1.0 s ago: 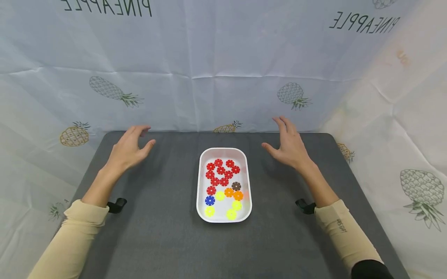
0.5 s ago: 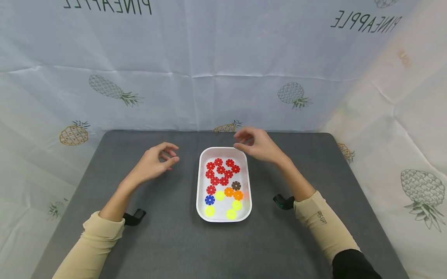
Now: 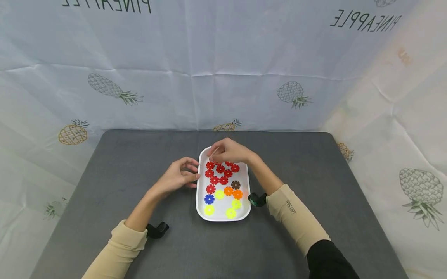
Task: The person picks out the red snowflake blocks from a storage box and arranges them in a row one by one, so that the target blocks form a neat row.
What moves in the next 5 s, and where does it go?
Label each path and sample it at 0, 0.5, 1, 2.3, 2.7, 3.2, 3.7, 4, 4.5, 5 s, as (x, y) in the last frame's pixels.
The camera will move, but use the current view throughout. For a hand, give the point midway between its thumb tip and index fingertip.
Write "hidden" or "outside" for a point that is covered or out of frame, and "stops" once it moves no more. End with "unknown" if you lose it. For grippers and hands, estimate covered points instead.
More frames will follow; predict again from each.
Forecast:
red snowflake block: (210, 165) (210, 165) (210, 165) (211, 167) (210, 170) (209, 171) (210, 167) (219, 158) (247, 151) (264, 159)
right hand: (209, 158) (205, 164) (208, 168) (210, 170) (209, 173) (208, 173) (209, 167) (218, 157) (246, 149) (265, 157)

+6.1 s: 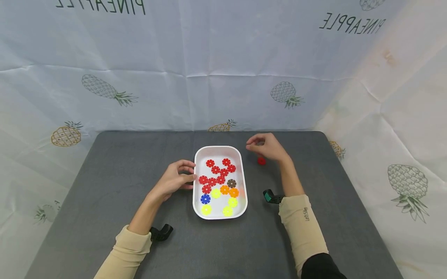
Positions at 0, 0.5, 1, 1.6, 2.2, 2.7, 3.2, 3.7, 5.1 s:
red snowflake block: (203, 180) (203, 180) (203, 180) (202, 179) (204, 178) (204, 172) (217, 159) (240, 151) (270, 161)
right hand: (247, 147) (215, 154) (203, 172) (202, 181) (203, 179) (203, 170) (215, 159) (241, 149) (271, 158)

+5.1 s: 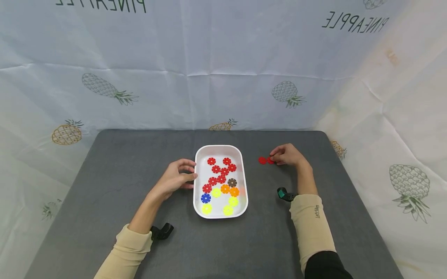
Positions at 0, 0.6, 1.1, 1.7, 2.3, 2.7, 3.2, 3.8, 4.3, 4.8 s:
red snowflake block: (212, 161) (212, 161) (212, 161) (211, 162) (208, 164) (204, 171) (204, 171) (204, 171) (206, 166) (223, 154)
right hand: (272, 158) (257, 147) (228, 149) (210, 161) (209, 164) (204, 170) (204, 173) (204, 173) (206, 166) (222, 153)

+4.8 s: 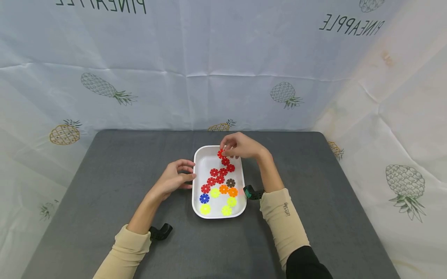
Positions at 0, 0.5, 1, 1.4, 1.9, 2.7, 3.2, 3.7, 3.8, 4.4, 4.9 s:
red snowflake block: (221, 154) (253, 150) (276, 157) (277, 161) stops
right hand: (221, 153) (255, 149) (278, 155) (279, 159) (277, 156) (229, 152) (210, 167) (211, 175) (211, 175) (211, 174) (209, 170)

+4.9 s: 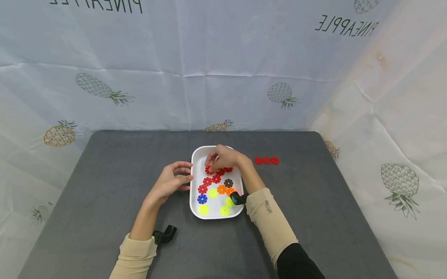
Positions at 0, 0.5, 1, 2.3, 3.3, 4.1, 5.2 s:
red snowflake block: (209, 170) (219, 157) (249, 151) (282, 160) stops
right hand: (207, 170) (219, 157) (248, 150) (283, 157) (217, 156) (200, 189) (199, 186)

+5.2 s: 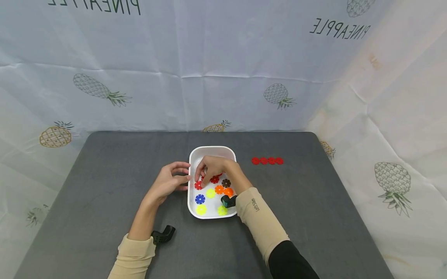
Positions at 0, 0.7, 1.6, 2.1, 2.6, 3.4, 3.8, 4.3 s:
red snowflake block: (198, 185) (200, 184) (233, 156) (269, 153) (286, 159) stops
right hand: (197, 186) (200, 184) (235, 155) (272, 152) (290, 156) (287, 154) (269, 147) (227, 151)

